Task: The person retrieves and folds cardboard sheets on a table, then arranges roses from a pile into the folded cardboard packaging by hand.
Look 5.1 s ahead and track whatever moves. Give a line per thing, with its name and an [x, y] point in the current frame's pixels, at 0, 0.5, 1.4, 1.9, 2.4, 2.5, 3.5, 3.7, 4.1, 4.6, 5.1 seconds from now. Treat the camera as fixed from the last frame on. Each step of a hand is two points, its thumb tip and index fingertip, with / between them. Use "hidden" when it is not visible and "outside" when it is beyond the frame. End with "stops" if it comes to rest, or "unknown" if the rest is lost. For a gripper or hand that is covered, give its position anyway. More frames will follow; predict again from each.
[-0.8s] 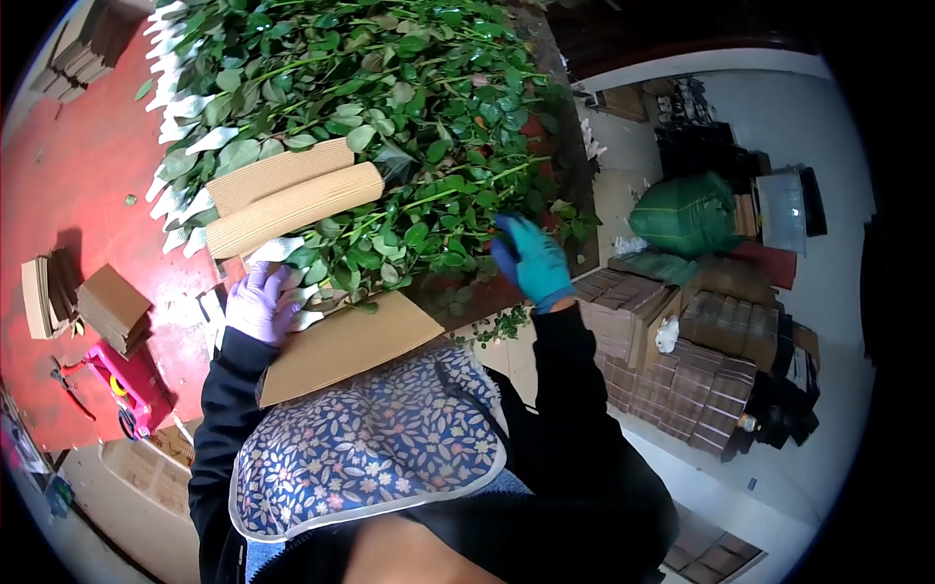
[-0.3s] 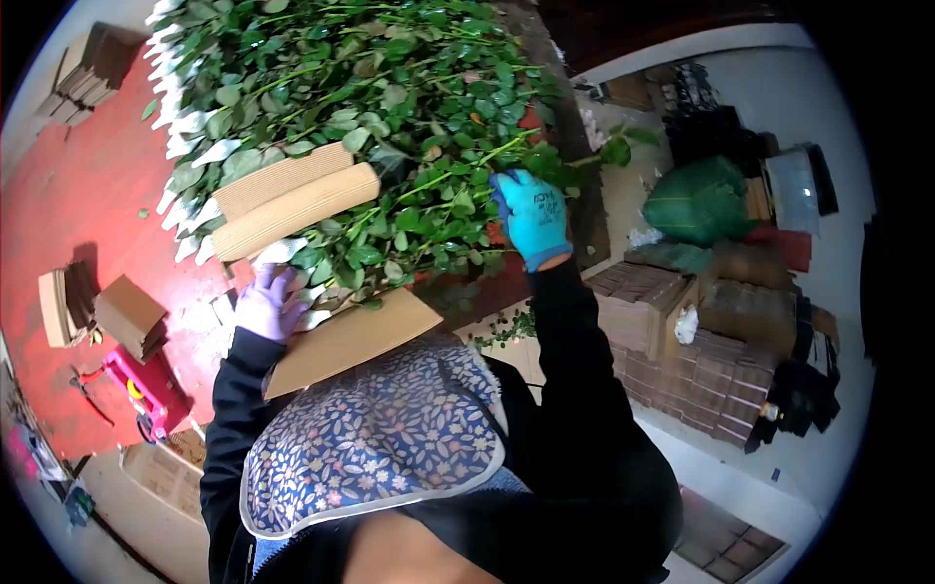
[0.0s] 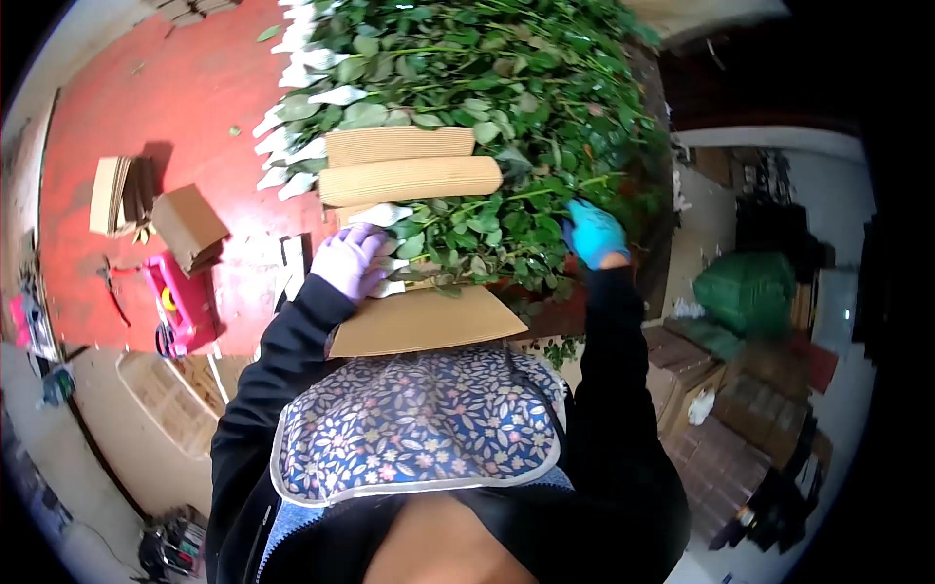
bunch of pale pink roses: [465, 237] [450, 238] [464, 242] [469, 239] [469, 241] [463, 239] [452, 243] [453, 249] stops
white mesh bud sleeve: [383, 215] [383, 215] [383, 215] [383, 215] [383, 215] [383, 215] [386, 221] [395, 222] [385, 229] [320, 238] hidden
left hand: [380, 273]/[383, 239] [378, 275]/[386, 238] [381, 276]/[392, 240] [385, 275]/[394, 237] [385, 276]/[393, 241] [383, 276]/[392, 240] [373, 240]/[365, 239] [375, 229]/[379, 234] [338, 237]/[334, 224] [289, 228]/[293, 232] [374, 245]/[369, 245]
right hand: [571, 219]/[570, 207] [474, 228]/[465, 212] [496, 229]/[494, 221] [476, 242]/[481, 221] [488, 233]/[488, 229] [479, 236]/[479, 223] [427, 221]/[423, 205] [430, 224]/[430, 215] [430, 225]/[427, 216] [432, 231]/[423, 207] [427, 254]/[430, 243]

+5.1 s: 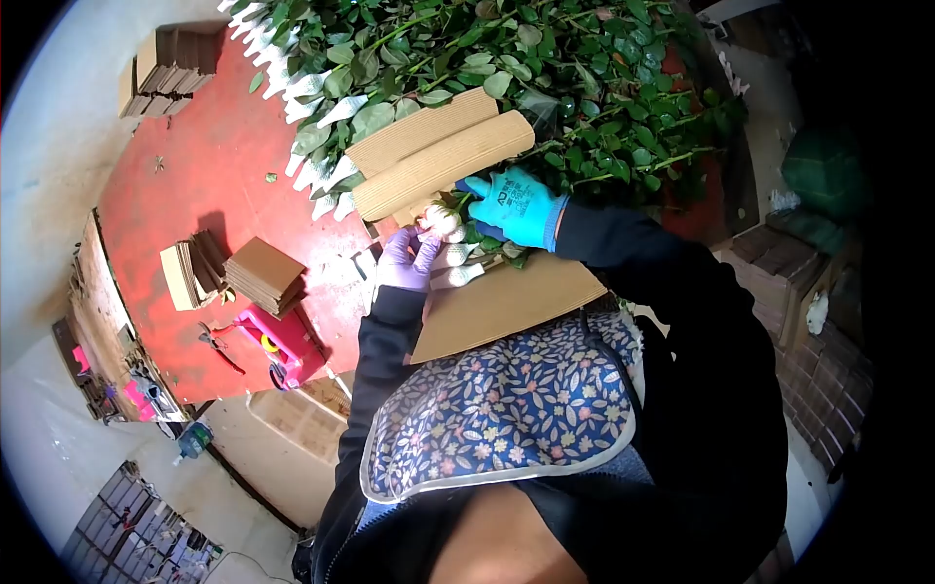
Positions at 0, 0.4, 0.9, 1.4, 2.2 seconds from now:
white mesh bud sleeve: [451, 234] [403, 240] hidden hidden hidden
white mesh bud sleeve: [457, 254] [457, 254] [453, 255] [382, 291] hidden
left hand: [432, 236]/[429, 236] [377, 249]/[381, 246] [437, 268]/[438, 271] [368, 312]/[370, 317] [427, 294]/[422, 282]
right hand: [486, 227]/[487, 215] [492, 214]/[490, 207] [500, 235]/[493, 225] [499, 223]/[496, 218] [489, 263]/[489, 255]

